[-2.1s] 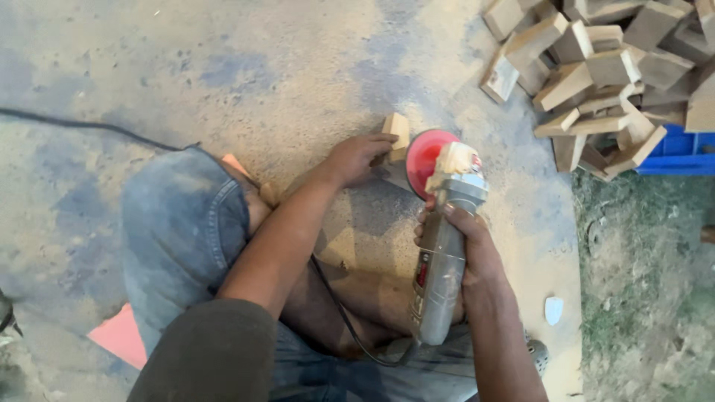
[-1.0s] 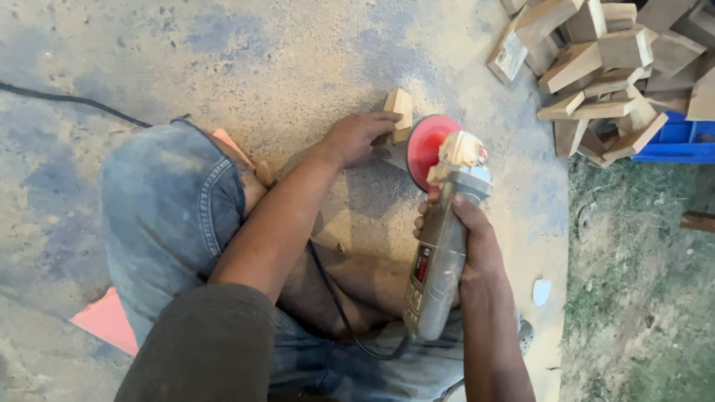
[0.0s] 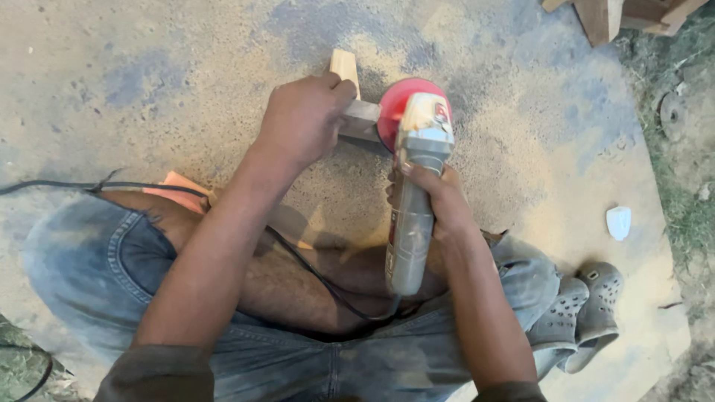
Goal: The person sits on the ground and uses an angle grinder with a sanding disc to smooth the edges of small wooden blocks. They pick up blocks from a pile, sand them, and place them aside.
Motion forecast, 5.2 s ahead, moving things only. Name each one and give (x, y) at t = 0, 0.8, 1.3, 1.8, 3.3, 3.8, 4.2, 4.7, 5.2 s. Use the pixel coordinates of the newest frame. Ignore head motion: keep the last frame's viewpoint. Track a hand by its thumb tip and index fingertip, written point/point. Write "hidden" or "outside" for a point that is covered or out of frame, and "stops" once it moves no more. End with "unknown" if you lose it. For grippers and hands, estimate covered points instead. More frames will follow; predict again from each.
angle grinder with red sanding disc: (418, 179) (422, 207) (446, 205) (421, 193) (444, 195) (409, 166) (395, 157) (419, 173) (449, 165)
three-legged wooden corner block: (350, 103) (347, 107) (352, 112) (350, 110) (331, 109) (323, 101) (321, 101) (328, 102) (329, 100)
left hand: (336, 113)/(341, 102) (345, 109)/(348, 96) (344, 113)/(343, 100) (336, 111)/(344, 99) (336, 104)/(324, 62) (326, 100)/(320, 77) (327, 98)/(326, 75) (326, 100)/(324, 76) (332, 93)/(332, 83)
right hand: (406, 168)/(401, 159) (413, 191)/(408, 183) (441, 186)/(435, 176) (413, 176)/(406, 170) (437, 183)/(429, 170) (396, 156)/(394, 146) (380, 149)/(381, 141) (412, 159)/(407, 153) (442, 154)/(437, 143)

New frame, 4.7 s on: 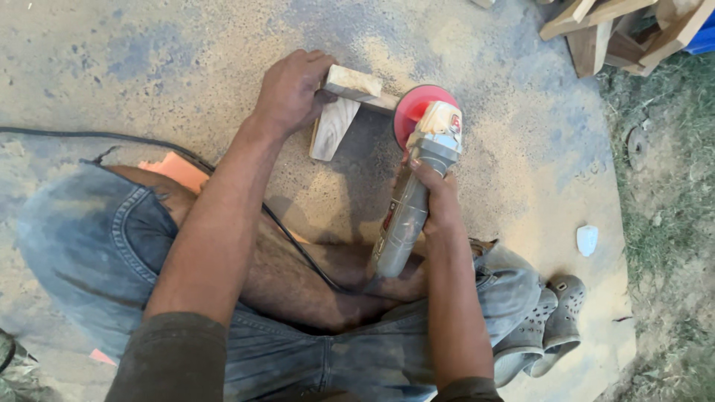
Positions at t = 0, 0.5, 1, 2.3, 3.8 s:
angle grinder with red sanding disc: (419, 179) (449, 173) (405, 162) (431, 169) (457, 160)
three-legged wooden corner block: (345, 100) (344, 98) (327, 107) (341, 101) hidden
left hand: (336, 98)/(337, 75) (340, 92)/(342, 82) (348, 79)/(355, 80) (353, 82)/(360, 83) (142, 97)/(104, 45)
right hand: (414, 164)/(409, 158) (445, 163)/(438, 151) (403, 146)/(391, 137) (434, 143)/(419, 142) (466, 149)/(459, 138)

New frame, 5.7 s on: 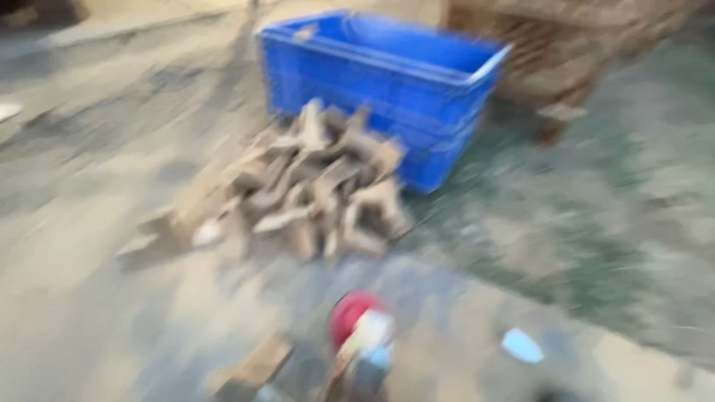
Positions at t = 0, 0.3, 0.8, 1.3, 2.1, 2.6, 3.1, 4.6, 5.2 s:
angle grinder with red sanding disc: (363, 363) (356, 389) (342, 401) outside outside outside outside outside outside
three-legged wooden corner block with a whitish knotted face: (251, 374) outside outside outside outside outside outside outside outside
left hand: (267, 356)/(265, 337) outside outside/(228, 397) outside/(198, 398) (210, 392)/(211, 386) (210, 391)/(213, 386) (211, 388)/(213, 389) (208, 399)/(204, 391) outside/(195, 392)
right hand: (357, 377)/(351, 359) (354, 384)/(348, 365) (341, 395)/(336, 377) outside outside outside outside outside outside

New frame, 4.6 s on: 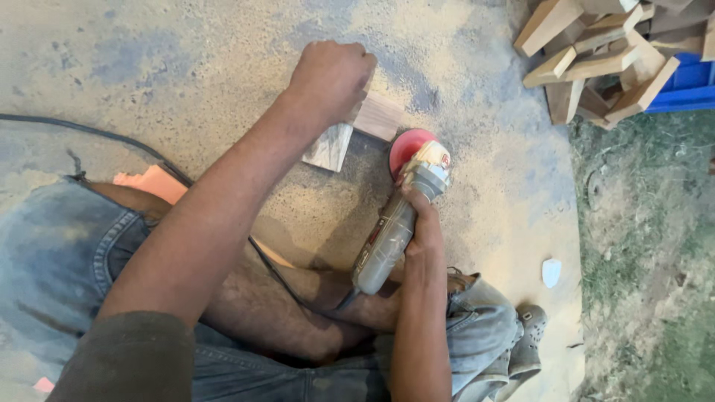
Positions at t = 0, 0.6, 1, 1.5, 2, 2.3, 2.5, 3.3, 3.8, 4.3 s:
angle grinder with red sanding disc: (403, 209) (394, 220) (396, 205) (367, 182) (366, 196) (367, 204) (368, 209) (378, 196) (405, 206) (386, 209)
three-legged wooden corner block with a whitish knotted face: (351, 121) (347, 120) (338, 111) (336, 112) (338, 108) (342, 104) (346, 91) (354, 95) (359, 106) (361, 100)
left hand: (356, 88)/(357, 77) (346, 92)/(351, 69) (325, 135)/(313, 99) (319, 134)/(323, 123) (327, 126)/(327, 119) (326, 127)/(329, 115) (333, 114)/(334, 99) (341, 115)/(342, 105) (347, 113)/(347, 106) (350, 113)/(351, 103)
right hand: (405, 189)/(401, 181) (393, 202)/(391, 194) (393, 191)/(392, 180) (356, 172)/(360, 165) (351, 187)/(354, 179) (354, 194)/(356, 188) (356, 199)/(357, 192) (371, 186)/(375, 173) (401, 192)/(401, 179) (382, 200)/(381, 188)

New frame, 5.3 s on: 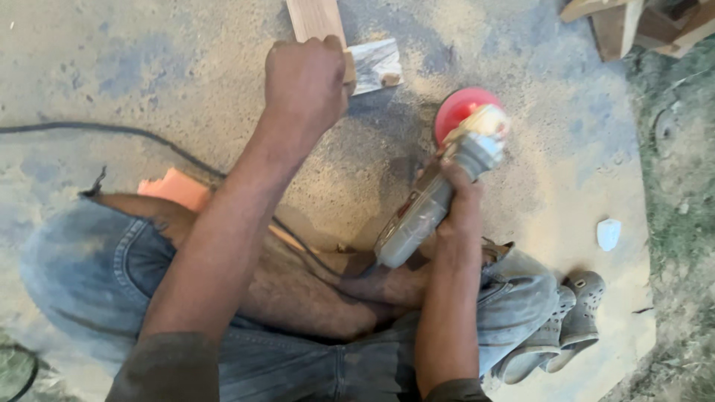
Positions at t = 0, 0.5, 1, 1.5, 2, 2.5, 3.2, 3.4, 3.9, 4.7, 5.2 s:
angle grinder with red sanding disc: (441, 181) (446, 178) (394, 134) (391, 130) (387, 155) (397, 172) (392, 146) (380, 132) (380, 152) (407, 171) (452, 175)
three-legged wooden corner block with a whitish knotted face: (344, 56) (345, 62) (343, 69) (349, 68) (346, 72) (326, 85) (340, 106) (342, 105) (340, 104) (337, 103) (321, 85)
left hand: (340, 81)/(321, 62) (346, 111)/(353, 85) (338, 102)/(354, 78) (339, 103)/(358, 70) (330, 94)/(351, 71) (355, 84)/(327, 48) (334, 92)/(353, 57) (335, 92)/(358, 53) (335, 83)/(363, 55) (340, 85)/(359, 49) (288, 104)/(296, 47)
right hand: (444, 166)/(442, 153) (441, 168)/(440, 151) (376, 133)/(382, 117) (373, 125)/(380, 111) (372, 151)/(377, 138) (383, 165)/(385, 154) (377, 144)/(380, 129) (364, 131)/(367, 116) (364, 148)/(367, 137) (388, 166)/(394, 153) (443, 165)/(440, 152)

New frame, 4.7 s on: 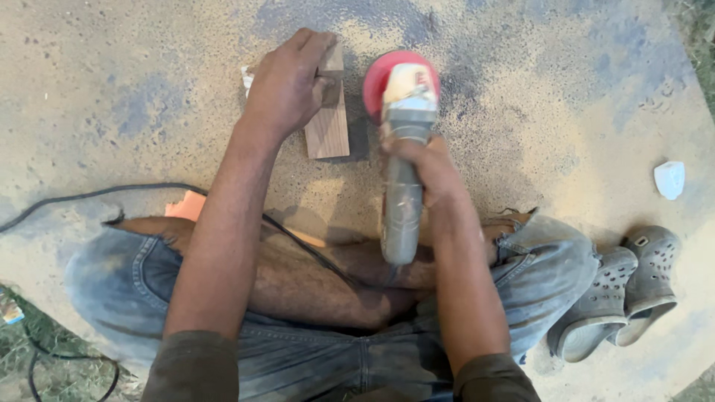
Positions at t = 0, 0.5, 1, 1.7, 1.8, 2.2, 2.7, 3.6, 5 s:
angle grinder with red sanding disc: (406, 151) (450, 145) (449, 125) (467, 49) (472, 52) (469, 76) (505, 48) (454, 164) (468, 173)
three-legged wooden corner block with a whitish knotted face: (323, 98) (312, 84) (305, 79) (299, 58) (308, 55) (353, 81) (342, 55) (383, 68) (404, 75)
left hand: (323, 79)/(331, 39) (286, 110)/(280, 54) (364, 138)/(316, 86) (334, 115)/(308, 84) (333, 106)/(314, 84) (352, 105)/(351, 84) (317, 82)/(297, 59) (354, 95)/(352, 72) (377, 93)/(382, 84)
right hand: (383, 149)/(391, 135) (436, 136)/(434, 123) (448, 108)/(435, 103) (452, 16)/(436, 21) (460, 28)/(440, 34) (467, 60)/(453, 58) (481, 27)/(473, 23) (443, 150)/(431, 129) (457, 146)/(444, 135)

